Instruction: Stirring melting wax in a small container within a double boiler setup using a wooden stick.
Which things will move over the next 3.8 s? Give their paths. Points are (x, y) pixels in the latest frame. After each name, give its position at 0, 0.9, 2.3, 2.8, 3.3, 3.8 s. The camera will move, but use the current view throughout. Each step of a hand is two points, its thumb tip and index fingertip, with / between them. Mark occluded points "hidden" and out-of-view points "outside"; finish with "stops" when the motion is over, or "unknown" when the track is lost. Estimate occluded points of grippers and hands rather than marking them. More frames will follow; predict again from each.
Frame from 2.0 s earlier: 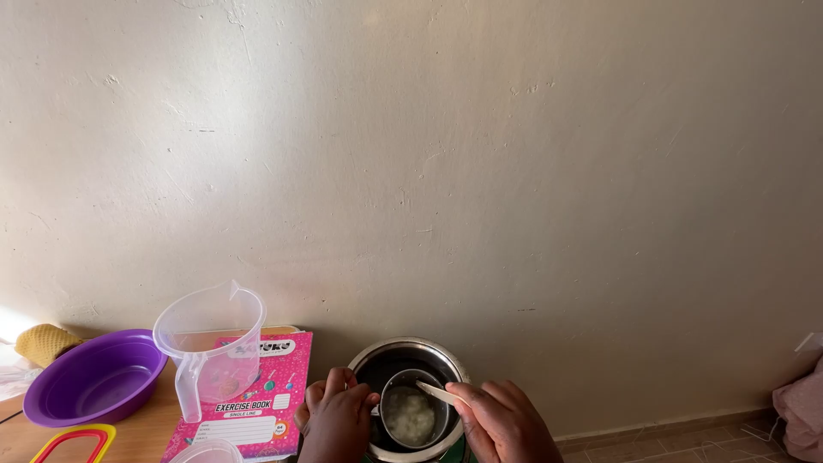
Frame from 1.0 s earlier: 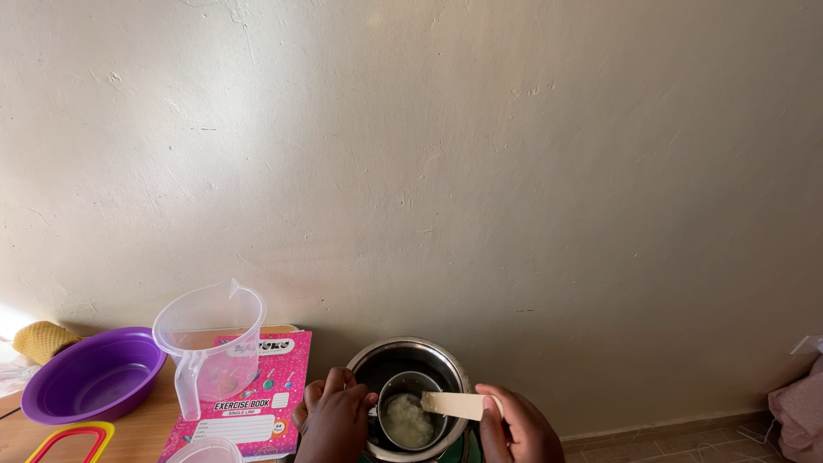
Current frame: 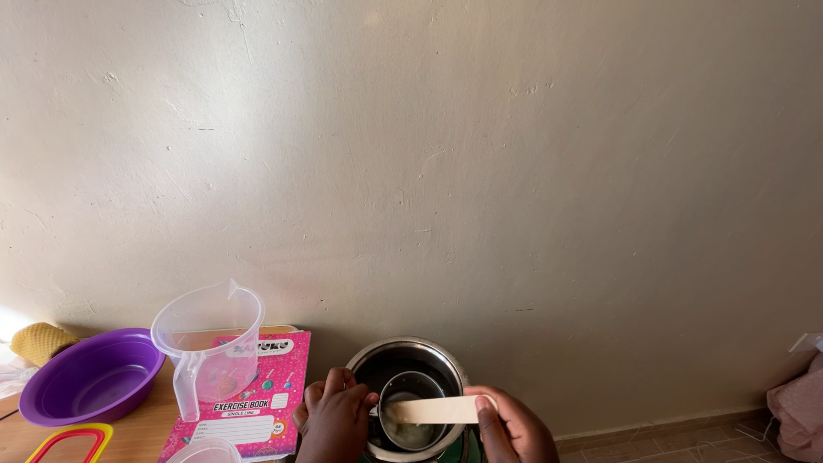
wooden stirring stick: (441, 410) (442, 396) (443, 422) (439, 400) (425, 427) (448, 407)
right hand: (481, 404)/(464, 395) (485, 390)/(467, 385) (477, 397)/(463, 407) (469, 401)/(455, 389) (444, 449)/(434, 426) (465, 405)/(454, 398)

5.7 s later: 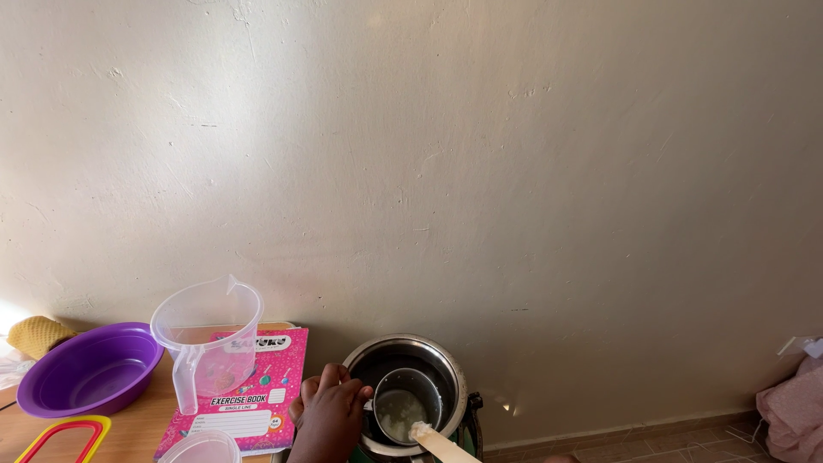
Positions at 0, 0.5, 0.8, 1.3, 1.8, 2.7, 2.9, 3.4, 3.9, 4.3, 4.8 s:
wooden stirring stick: hidden hidden hidden (465, 436) (452, 446) (463, 419) (464, 407) (474, 387) (491, 384) (507, 383) (485, 382)

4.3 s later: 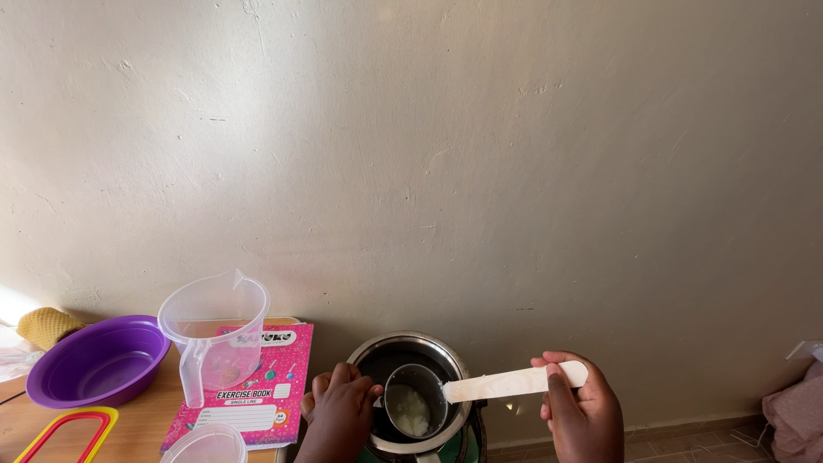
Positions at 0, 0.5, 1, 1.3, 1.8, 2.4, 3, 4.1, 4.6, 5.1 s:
wooden stirring stick: (514, 382) (492, 380) (491, 374) (503, 371) (468, 381) (430, 399) (454, 410) (445, 410) (454, 413) (454, 419)
right hand: (556, 369)/(542, 360) (528, 352)/(520, 357) (528, 350)/(512, 349) (540, 349)/(521, 345) (490, 376)/(468, 375) (446, 403)/(432, 400) (467, 398)/(459, 404) (459, 412)/(455, 411) (467, 414)/(462, 413) (472, 429)/(468, 427)

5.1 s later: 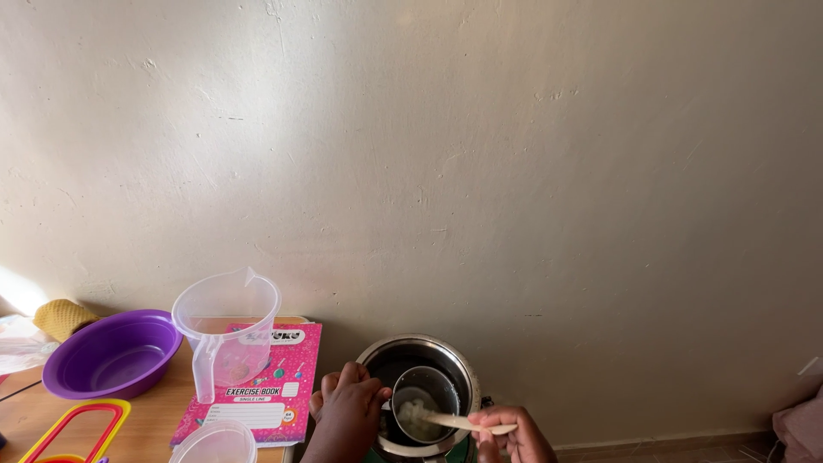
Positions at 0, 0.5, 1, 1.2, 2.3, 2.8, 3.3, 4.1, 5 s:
wooden stirring stick: (465, 423) (458, 438) (460, 437) (465, 436) (459, 433) (460, 424) (476, 446) (474, 424) (458, 421)
left hand: (389, 388)/(381, 407) (386, 387)/(379, 404) (386, 386)/(378, 405) (390, 390)/(378, 407) (383, 385)/(376, 410) (399, 387)/(386, 405) (388, 405)/(374, 420) (380, 392)/(373, 418) (378, 398)/(372, 430)
right hand: (483, 434)/(480, 431) (474, 451)/(474, 443) (477, 450)/(475, 442) (485, 450)/(481, 440) (483, 438)/(479, 429) (484, 439)/(471, 422) (495, 461)/(481, 442) (505, 450)/(491, 430) (488, 429)/(474, 420)

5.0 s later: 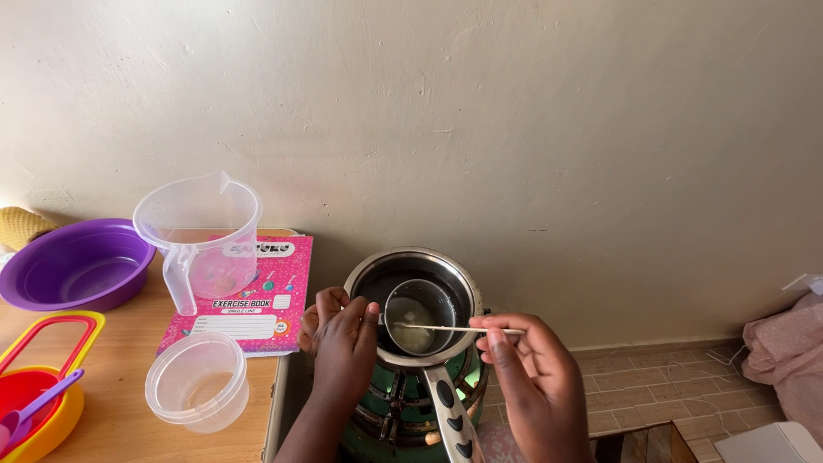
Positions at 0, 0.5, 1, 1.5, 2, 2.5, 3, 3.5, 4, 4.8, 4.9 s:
wooden stirring stick: (459, 329) (456, 338) (455, 337) (465, 342) (466, 334) (469, 325) (471, 323) (475, 328) (478, 334) (481, 340) (482, 340)
small metal cup of wax: (419, 316) (419, 317) (421, 320) (421, 318) (413, 293) (405, 293) (408, 312) (416, 315) stops
left hand: (371, 306)/(365, 337) (373, 307)/(368, 334) (373, 308)/(368, 332) (379, 328)/(375, 321) (373, 316)/(371, 305) (371, 311)/(366, 303) (376, 312)/(373, 311) (380, 323)/(377, 329) (382, 331)/(378, 324) stops
right hand: (493, 337)/(476, 328) (478, 337)/(467, 331) (478, 347)/(465, 339) (491, 351)/(476, 340) (498, 349)/(482, 336) (507, 348)/(491, 335) (508, 352)/(497, 342) (514, 357)/(502, 346) (518, 366)/(505, 352) (520, 375)/(509, 363) (519, 375)/(508, 363)

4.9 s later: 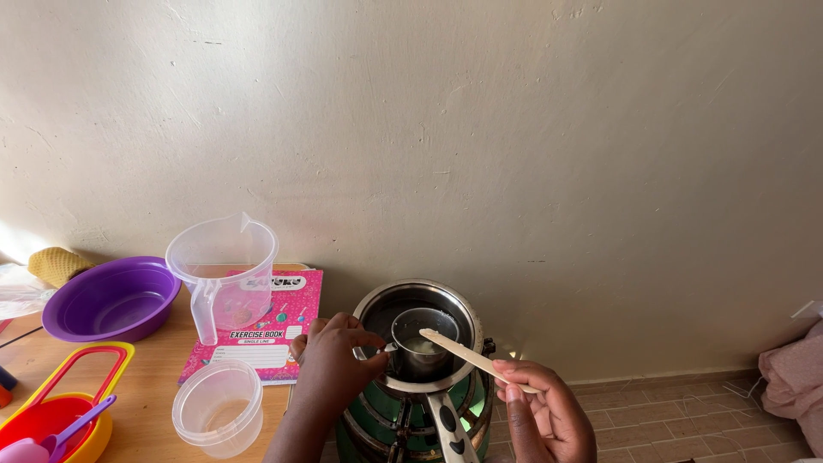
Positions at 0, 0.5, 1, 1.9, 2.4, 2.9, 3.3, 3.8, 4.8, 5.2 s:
wooden stirring stick: (478, 360) (473, 366) (463, 368) (463, 370) (461, 379) (462, 384) (458, 376) (463, 328) (443, 296) (447, 296)
small metal cup of wax: (424, 340) (428, 341) (428, 341) (427, 340) (428, 342) (426, 342) (415, 342) (423, 324) (414, 306) (414, 306)
left hand: (388, 357)/(386, 348) (388, 357)/(387, 347) (389, 357)/(388, 347) (394, 355)/(386, 351) (388, 356)/(386, 353) (390, 348)/(388, 345) (390, 330)/(390, 322) (389, 314)/(388, 308) (369, 364)/(371, 357) (382, 366)/(378, 359)
right hand: (513, 392)/(503, 380) (506, 394)/(499, 384) (491, 393)/(482, 384) (492, 398)/(483, 387) (493, 398)/(481, 390) (493, 398)/(483, 390) (487, 390)/(477, 384) (485, 352)/(476, 339) (465, 308)/(454, 301) (465, 307)/(456, 298)

